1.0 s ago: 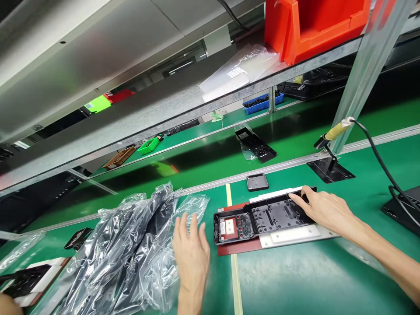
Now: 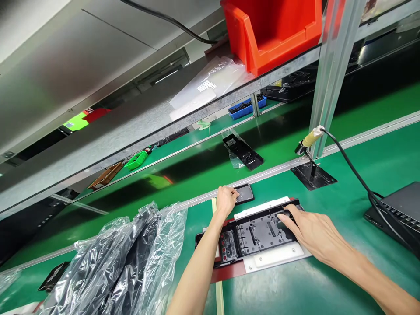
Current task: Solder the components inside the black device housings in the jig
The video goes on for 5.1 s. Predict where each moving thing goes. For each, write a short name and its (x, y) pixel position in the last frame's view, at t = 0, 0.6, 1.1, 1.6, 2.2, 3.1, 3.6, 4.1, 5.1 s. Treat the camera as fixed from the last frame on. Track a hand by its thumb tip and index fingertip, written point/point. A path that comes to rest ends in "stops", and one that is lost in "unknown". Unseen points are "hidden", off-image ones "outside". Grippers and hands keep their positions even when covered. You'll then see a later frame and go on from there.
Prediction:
yellow-handled soldering iron: (310, 139) (310, 139) (319, 139) (336, 138) (325, 178) (332, 180) (332, 178) (333, 177) (336, 183)
left hand: (240, 189)/(236, 191) (228, 209)/(231, 212) (252, 230)/(256, 232) (273, 233)/(279, 233) (274, 236)/(281, 229) (237, 237)/(241, 239) (248, 238)/(251, 241) (249, 236)/(252, 241) (274, 236)/(279, 232)
right hand: (281, 215)/(289, 218) (278, 211)/(287, 209) unknown

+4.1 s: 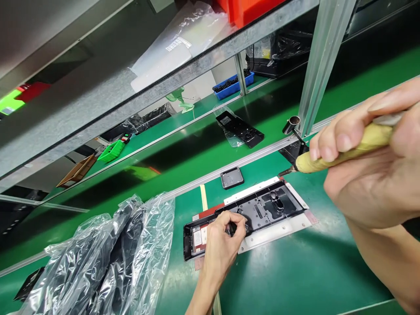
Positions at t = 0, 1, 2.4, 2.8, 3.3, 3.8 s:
yellow-handled soldering iron: (345, 147) (365, 151) (258, 198) stops
left hand: (240, 220)/(243, 224) (264, 217)/(270, 213) (237, 228)/(242, 222) (219, 190)/(224, 189) (230, 172)/(227, 177) (248, 193)/(253, 197)

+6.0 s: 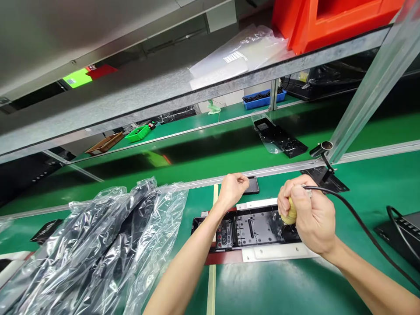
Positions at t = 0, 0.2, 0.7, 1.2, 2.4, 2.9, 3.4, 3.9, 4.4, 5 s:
left hand: (247, 183)/(249, 186) (245, 208)/(249, 212) (252, 233)/(256, 237) (252, 236)/(259, 233) (239, 183)/(239, 186) (238, 182)/(241, 185) (251, 210)/(249, 211) (246, 214)/(248, 217) (249, 217)/(255, 218) (246, 223)/(255, 216)
right hand: (291, 187)/(286, 197) (289, 189)/(286, 211) (290, 186)/(285, 212) (289, 186)/(286, 212) (288, 188)/(286, 212) (289, 188)/(285, 212) (288, 188)/(288, 216) (287, 187)/(285, 211) stops

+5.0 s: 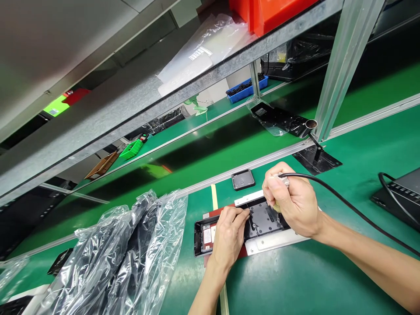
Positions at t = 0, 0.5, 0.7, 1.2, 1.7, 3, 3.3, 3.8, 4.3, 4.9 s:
left hand: (245, 218)/(252, 210) (244, 216)/(251, 208) (241, 215)/(247, 207) (242, 219)/(248, 213) (256, 215)/(263, 213) unknown
right hand: (268, 177)/(272, 202) (269, 177)/(272, 202) (269, 178)/(272, 202) (271, 174)/(276, 193) (275, 173)/(280, 202) (260, 182)/(244, 188) (263, 180)/(251, 189) (264, 177)/(256, 189) stops

